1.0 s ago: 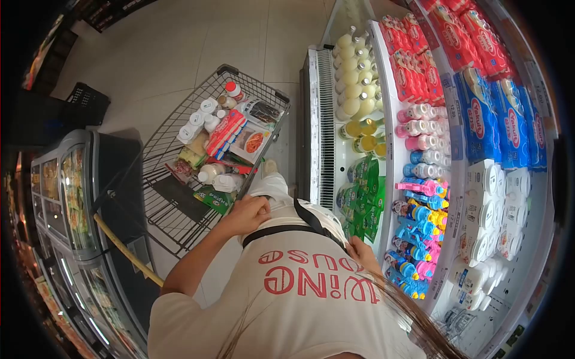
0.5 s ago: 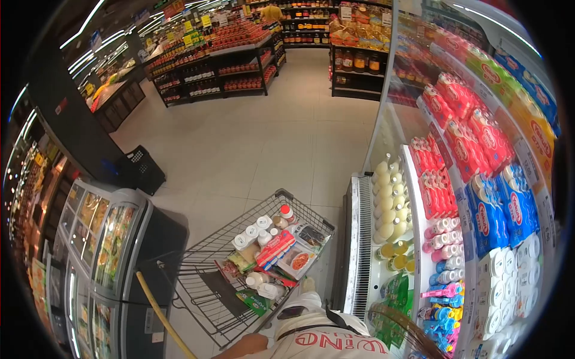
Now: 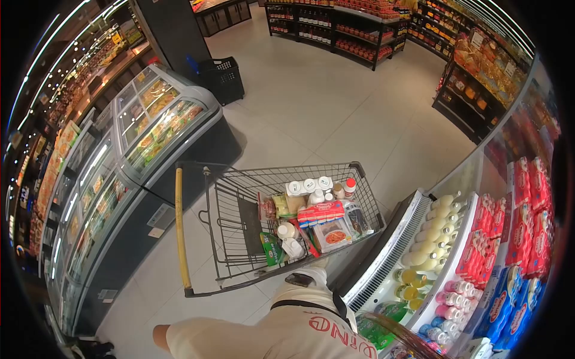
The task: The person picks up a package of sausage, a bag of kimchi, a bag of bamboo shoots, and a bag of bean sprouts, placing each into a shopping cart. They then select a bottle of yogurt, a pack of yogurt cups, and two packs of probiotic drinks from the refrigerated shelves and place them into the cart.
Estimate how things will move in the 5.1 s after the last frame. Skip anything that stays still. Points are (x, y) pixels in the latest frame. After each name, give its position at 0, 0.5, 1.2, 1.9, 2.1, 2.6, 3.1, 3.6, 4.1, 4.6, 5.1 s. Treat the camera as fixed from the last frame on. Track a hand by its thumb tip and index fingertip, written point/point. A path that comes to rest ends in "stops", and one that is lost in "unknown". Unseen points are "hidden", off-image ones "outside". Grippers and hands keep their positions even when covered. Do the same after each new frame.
red Yakult multipack: (320, 212) (320, 212) (324, 210) (325, 206) (352, 198) (437, 250) (511, 251) (539, 237) stops
left hand: (274, 324)/(277, 322) (262, 346)/(262, 350) (304, 213)/(300, 210) (304, 204)/(300, 196) (323, 193)/(321, 182) (410, 229)/(413, 210) (504, 214)/(508, 201) (532, 207)/(538, 202) (537, 218)/(542, 201) (436, 262)/(442, 260) (325, 227)/(322, 222)
right hand: (354, 316)/(354, 320) outside/(345, 358) (344, 216)/(347, 213) (345, 210)/(348, 212) (375, 213)/(378, 212) (449, 284)/(453, 281) (506, 285)/(514, 294) (534, 257)/(541, 265) (534, 254)/(539, 263) (469, 261)/(485, 258) (355, 253)/(357, 251)

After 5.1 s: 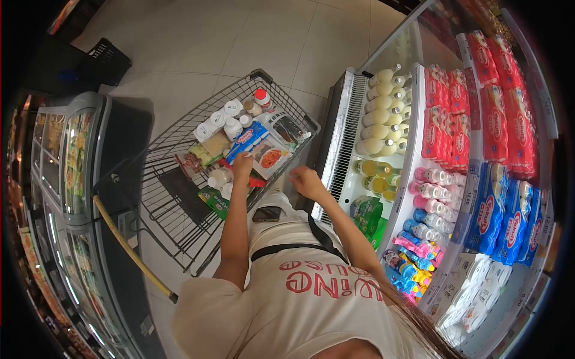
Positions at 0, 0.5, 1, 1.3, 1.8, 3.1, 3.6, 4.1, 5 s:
blue Yakult multipack: (246, 142) (250, 139) (246, 140) (247, 147) (279, 136) (510, 236) (511, 223) (513, 218) (513, 218)
left hand: (252, 157)/(246, 152) (232, 153)/(229, 156) (233, 153)/(231, 153) (229, 156)/(227, 153) (241, 144)/(235, 125) (513, 193)/(525, 180) (513, 189)/(518, 177) (311, 200)/(313, 194) (208, 134)/(192, 127)
right hand: (291, 179)/(293, 175) (265, 140)/(269, 133) (254, 133)/(262, 128) (263, 134)/(272, 139) (321, 137)/(321, 138) (498, 272)/(496, 283) (500, 245)/(494, 262) (465, 226)/(478, 232) (230, 121)/(235, 113)

